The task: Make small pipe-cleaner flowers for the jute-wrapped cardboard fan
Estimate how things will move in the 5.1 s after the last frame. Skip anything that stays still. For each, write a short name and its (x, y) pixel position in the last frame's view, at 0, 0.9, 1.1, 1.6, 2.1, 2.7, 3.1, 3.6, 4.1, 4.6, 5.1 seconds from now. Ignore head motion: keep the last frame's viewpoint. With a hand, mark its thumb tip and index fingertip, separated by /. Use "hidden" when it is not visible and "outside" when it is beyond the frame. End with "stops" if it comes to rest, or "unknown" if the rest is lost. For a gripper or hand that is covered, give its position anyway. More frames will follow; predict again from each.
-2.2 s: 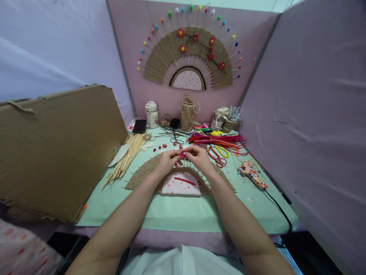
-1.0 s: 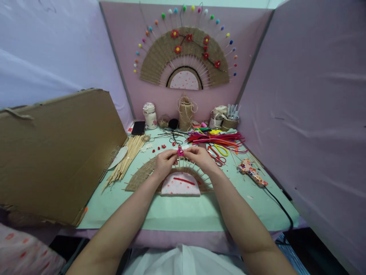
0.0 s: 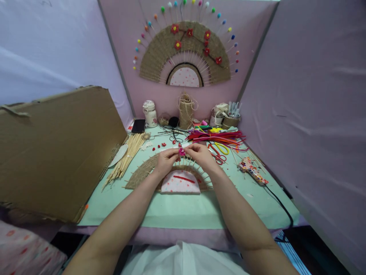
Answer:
magenta pipe-cleaner flower: (182, 153) (178, 149) (180, 151) (179, 149) (177, 148) (178, 150) (178, 148) (179, 148) (181, 151) (185, 161) (182, 159)
left hand: (181, 154)/(184, 152) (180, 151)/(181, 151) (181, 152)/(181, 152) (179, 151)/(180, 150) (177, 151)/(179, 150) (177, 152)/(181, 151) (178, 150)/(179, 150) (180, 151)/(182, 153) (181, 151)/(182, 155) (184, 161)/(183, 166) (182, 159)/(182, 163)
right hand: (184, 149)/(184, 151) (183, 150)/(180, 152) (184, 149)/(182, 152) (185, 149)/(182, 149) (181, 151)/(178, 151) (182, 150)/(181, 152) (186, 146)/(183, 146) (184, 149)/(181, 151) (187, 148)/(183, 148) (185, 157)/(185, 160) (186, 151)/(183, 153)

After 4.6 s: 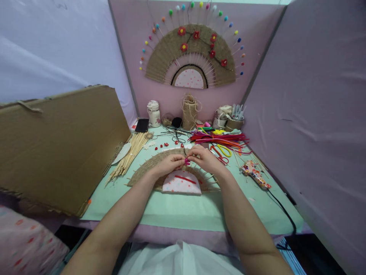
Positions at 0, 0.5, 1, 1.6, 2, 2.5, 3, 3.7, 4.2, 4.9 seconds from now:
magenta pipe-cleaner flower: (187, 161) (185, 159) (183, 162) (181, 162) (181, 157) (183, 150) (186, 156) (184, 159) (184, 163) (183, 151)
left hand: (187, 161)/(185, 166) (185, 159)/(184, 163) (185, 162)/(184, 166) (183, 162)/(182, 164) (182, 157)/(184, 160) (182, 151)/(183, 152) (186, 156)/(187, 159) (184, 160)/(185, 162) (185, 164)/(187, 166) (183, 153)/(184, 153)
right hand: (187, 157)/(188, 160) (189, 151)/(186, 153) (185, 158)/(182, 159) (182, 159)/(182, 160) (184, 154)/(181, 154) (190, 146)/(187, 147) (189, 152)/(187, 155) (190, 153)/(188, 155) (187, 160)/(185, 162) (187, 152)/(185, 148)

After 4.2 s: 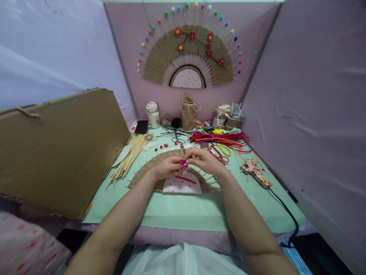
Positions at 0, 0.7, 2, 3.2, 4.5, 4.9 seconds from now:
magenta pipe-cleaner flower: (184, 163) (182, 152) (183, 161) (183, 153) (183, 150) (180, 149)
left hand: (184, 165)/(186, 167) (182, 154)/(184, 153) (186, 162)/(186, 165) (184, 154)/(185, 155) (183, 153)/(183, 151) (181, 151)/(181, 149)
right hand: (186, 161)/(184, 162) (186, 153)/(184, 149) (185, 159)/(185, 158) (186, 151)/(184, 152) (185, 151)/(185, 151) (183, 152)/(182, 150)

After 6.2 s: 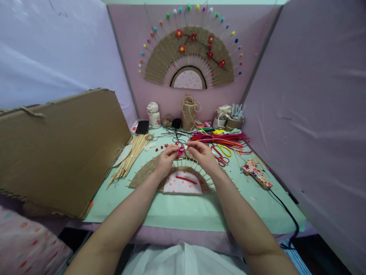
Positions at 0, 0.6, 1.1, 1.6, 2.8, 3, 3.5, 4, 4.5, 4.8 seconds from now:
magenta pipe-cleaner flower: (181, 151) (183, 153) (182, 152) (186, 158) stops
left hand: (181, 151)/(183, 151) (181, 153)/(184, 152) (182, 153)/(184, 152) (187, 158)/(188, 160) (184, 159)/(186, 160) (185, 160)/(186, 160) (185, 160)/(185, 161) (184, 162)/(186, 163) (185, 159)/(186, 163) (184, 158)/(186, 160)
right hand: (187, 148)/(185, 145) (185, 153)/(185, 154) (184, 153)/(185, 154) (188, 155)/(189, 158) (189, 155)/(189, 158) (188, 156)/(189, 159) (189, 159)/(189, 159) (190, 156)/(189, 158) (188, 156)/(191, 160) (188, 157)/(191, 160)

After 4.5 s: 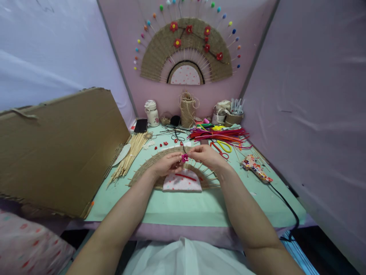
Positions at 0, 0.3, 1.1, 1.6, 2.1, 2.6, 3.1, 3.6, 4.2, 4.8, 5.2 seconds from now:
magenta pipe-cleaner flower: (185, 158) (184, 158) (184, 157) (185, 154) (183, 155) (182, 154) (176, 144) (181, 146) (184, 149) stops
left hand: (183, 157)/(184, 160) (183, 155)/(184, 158) (184, 155)/(186, 158) (184, 154)/(185, 154) (183, 155)/(184, 156) (183, 154)/(183, 156) (175, 145)/(176, 144) (179, 147)/(179, 143) (183, 151)/(183, 152) (183, 153)/(178, 154) (184, 151)/(183, 147)
right hand: (186, 153)/(190, 158) (186, 154)/(190, 157) (185, 154)/(186, 155) (185, 151)/(187, 153) (186, 154)/(187, 154) (185, 154)/(186, 154) (181, 148)/(181, 151) (184, 146)/(185, 149) (187, 148)/(186, 150) (185, 146)/(185, 147) (186, 147)/(186, 150)

